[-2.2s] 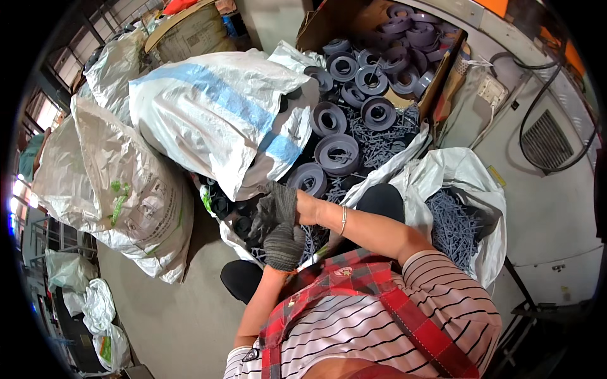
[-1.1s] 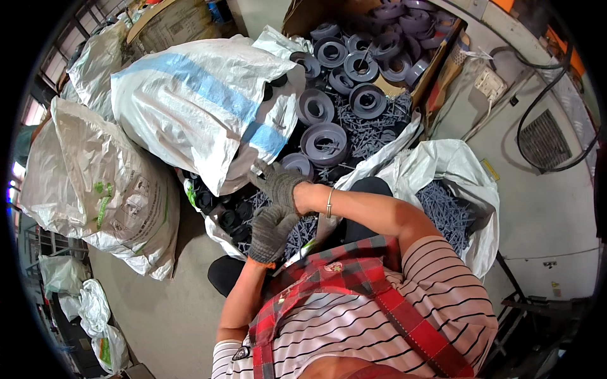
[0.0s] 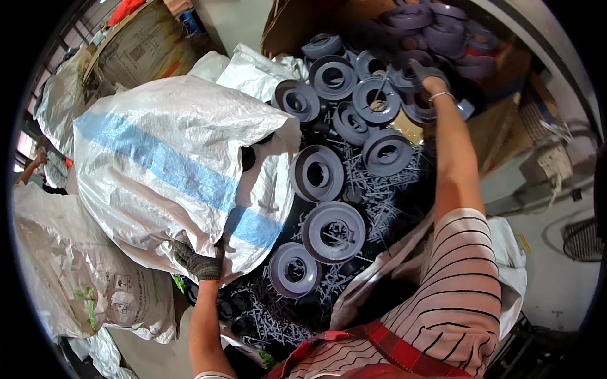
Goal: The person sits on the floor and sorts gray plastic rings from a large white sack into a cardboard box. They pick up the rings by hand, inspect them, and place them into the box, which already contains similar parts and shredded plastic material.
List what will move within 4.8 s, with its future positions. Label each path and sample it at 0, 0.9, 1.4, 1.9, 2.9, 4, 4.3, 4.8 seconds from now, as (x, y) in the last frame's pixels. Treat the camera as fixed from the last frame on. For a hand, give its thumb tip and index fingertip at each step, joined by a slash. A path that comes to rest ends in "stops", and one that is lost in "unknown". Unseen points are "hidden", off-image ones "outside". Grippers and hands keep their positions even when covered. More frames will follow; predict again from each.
gray plastic ring: (318, 173) (305, 183) (307, 180) (307, 180) (284, 195) (281, 208) stops
gray plastic ring: (387, 153) (340, 168) (343, 167) (343, 168) (313, 190) (292, 214) stops
gray plastic ring: hidden hidden hidden hidden hidden (358, 138) (358, 138) (348, 195)
gray plastic ring: hidden hidden hidden hidden hidden (368, 73) (369, 75) (347, 147)
left hand: (217, 241)/(177, 235) (224, 240)/(189, 230) (224, 243)/(190, 231) (224, 241)/(190, 231) (222, 244)/(191, 234) (225, 258)/(188, 253) (226, 262)/(189, 255) (225, 251)/(190, 243)
right hand: (410, 61)/(424, 64) (304, 174)/(303, 155) (345, 217)/(345, 203) (347, 219)/(348, 206) (306, 230)/(305, 219) (373, 70)/(390, 59) (373, 76)/(382, 68) (342, 138)/(341, 132)

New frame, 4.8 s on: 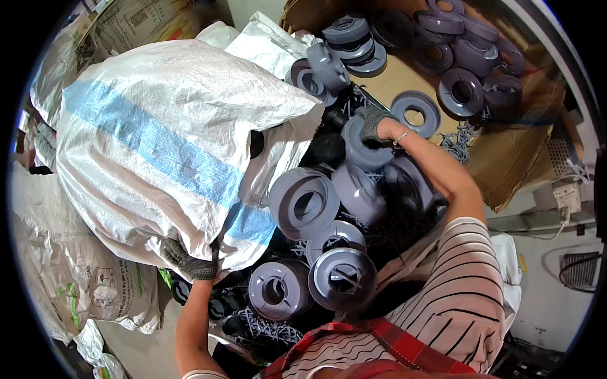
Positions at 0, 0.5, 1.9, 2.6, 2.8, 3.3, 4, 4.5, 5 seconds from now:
gray plastic ring: hidden hidden (406, 144) (362, 182) (362, 182) (362, 182) hidden hidden hidden
gray plastic ring: (365, 59) (364, 58) (433, 97) (473, 116) hidden hidden hidden hidden hidden
gray plastic ring: hidden hidden hidden hidden (466, 65) (386, 109) (336, 171) (336, 171) hidden
gray plastic ring: hidden hidden hidden hidden hidden (407, 52) (392, 64) (385, 79) (350, 124)
right hand: (363, 132)/(361, 124) (351, 71)/(350, 49) (416, 99)/(426, 91) (383, 74)/(394, 60) (440, 68)/(450, 56) (396, 115)/(388, 112) (392, 68)/(412, 56) (400, 78)/(404, 76) (368, 142)/(361, 137)

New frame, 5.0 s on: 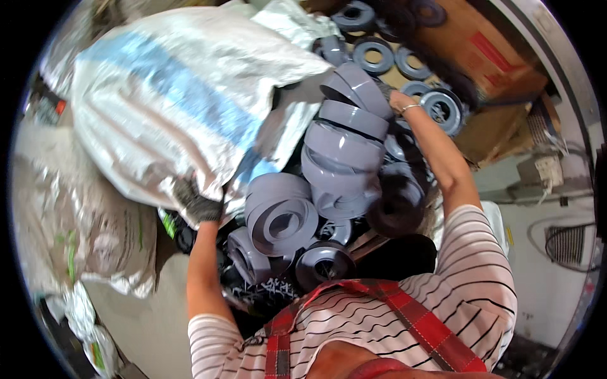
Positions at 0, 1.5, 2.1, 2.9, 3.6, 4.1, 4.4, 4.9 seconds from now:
white sack with green logo: (85, 227) (85, 227) (81, 228) (94, 255) (93, 279) (86, 280) stops
white sack with blue stripe: (194, 104) (128, 126) (109, 170) (109, 170) (109, 170) (109, 170) (186, 123) (192, 164)
left hand: (217, 187)/(186, 175) (206, 255)/(176, 223) (91, 261)/(82, 251) (105, 293)/(98, 283) (79, 324)/(63, 312) (233, 237)/(231, 222) (174, 177)/(169, 167) (211, 201)/(203, 186)
right hand: (370, 108)/(364, 104) (187, 138)/(192, 124) (253, 255)/(256, 240) (113, 269)/(105, 256) (127, 145)/(130, 124) (248, 187)/(247, 175) (206, 170)/(212, 149) (277, 128)/(277, 120)

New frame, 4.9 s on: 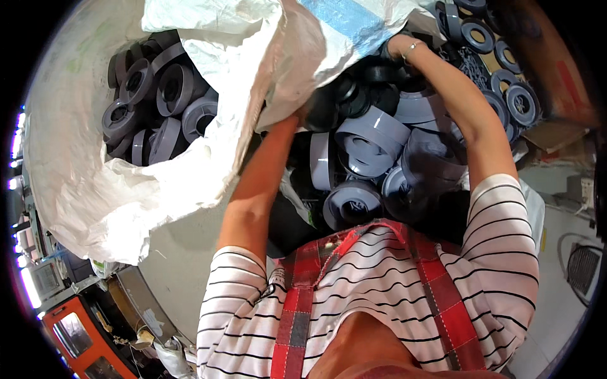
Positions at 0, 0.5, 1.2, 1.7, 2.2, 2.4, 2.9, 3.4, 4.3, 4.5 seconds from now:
white sack with blue stripe: (341, 38) (303, 141) stops
gray plastic ring: (323, 161) (321, 155) (356, 172) (350, 189) (347, 204) (341, 206) (305, 181) (293, 186) stops
gray plastic ring: (353, 206) (353, 206) (353, 206) (353, 206) (353, 206) (353, 206) (351, 203) (344, 199) (330, 190) (333, 196)
black plastic insert: hidden (406, 95) (383, 158) (354, 184) (354, 194) (351, 193) hidden hidden hidden hidden
left hand: (318, 90)/(312, 76) (338, 149)/(312, 125) (333, 168)/(336, 154) (337, 192)/(340, 173) (343, 215)/(335, 176) (342, 223)/(330, 182) (331, 205)/(304, 172) (314, 193)/(322, 186) (321, 207)/(324, 193) (320, 208)/(326, 196)
right hand: (392, 55)/(391, 48) (408, 78)/(407, 65) (392, 148)/(391, 134) (353, 204)/(359, 159) (361, 209)/(350, 177) (344, 219)/(339, 184) (354, 199)/(364, 178) (368, 179)/(366, 161) (334, 216)/(338, 170) (337, 220)/(329, 183)

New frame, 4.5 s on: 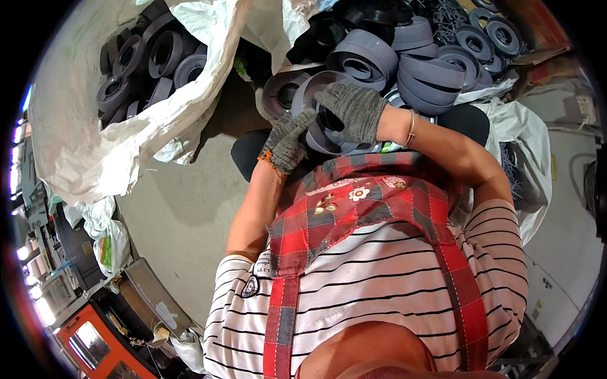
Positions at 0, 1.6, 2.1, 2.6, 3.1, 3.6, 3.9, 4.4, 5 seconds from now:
gray plastic ring: (327, 112) hidden hidden hidden hidden hidden hidden (347, 138) (347, 138)
gray plastic ring: hidden (318, 120) (292, 114) (330, 101) (326, 110) (313, 101) (315, 120) hidden hidden
gray plastic ring: (363, 57) (363, 57) (363, 57) (363, 57) (363, 57) (363, 57) (354, 54) (346, 82) (284, 97)
gray plastic ring: hidden hidden hidden hidden hidden hidden hidden (332, 52) (359, 60)
black plastic insert: hidden hidden hidden (339, 99) (332, 115) (327, 99) hidden hidden hidden
left hand: (312, 114)/(318, 107) (312, 109)/(298, 87) (294, 98)/(283, 93) (311, 93)/(317, 82) (313, 107)/(318, 96) (324, 118)/(309, 98) (337, 150)/(315, 110) (319, 94)/(305, 78) (284, 98)/(279, 90)
right hand: (334, 132)/(319, 93) (338, 81)/(333, 71) (333, 86)/(337, 82) (339, 88)/(333, 72) (345, 129)/(319, 95) (337, 136)/(326, 112) (356, 65)/(361, 54) (378, 57)/(383, 53) (361, 20)/(355, 9)

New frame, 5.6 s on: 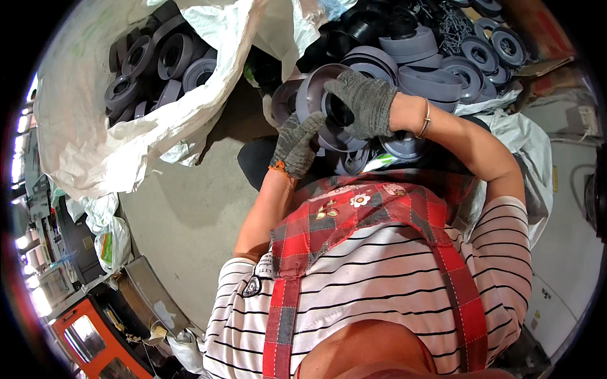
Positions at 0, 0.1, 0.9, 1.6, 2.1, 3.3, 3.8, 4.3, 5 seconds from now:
gray plastic ring: (330, 106) (336, 110) (327, 106) (315, 118) hidden hidden hidden hidden hidden
gray plastic ring: (368, 70) (368, 70) (368, 70) (357, 81) (306, 100) (325, 107) (311, 110) (341, 156) (341, 156)
gray plastic ring: hidden hidden hidden hidden (362, 74) (362, 74) (362, 74) (345, 73) (284, 98)
black plastic insert: hidden hidden hidden hidden (341, 40) (340, 105) hidden hidden hidden
left hand: (318, 114)/(321, 106) (321, 115)/(324, 108) (330, 124)/(321, 105) (335, 138)/(324, 116) (285, 106)/(292, 102) (324, 119)/(320, 101) (346, 146)/(324, 101) (316, 106)/(310, 96) (296, 99)/(280, 83)
right hand: (351, 126)/(330, 84) (361, 126)/(331, 95) (340, 106)/(342, 98) (363, 60)/(357, 52) (344, 36)/(348, 31) (340, 119)/(341, 95) (356, 90)/(352, 86) (366, 53)/(361, 42) (386, 42)/(391, 31)

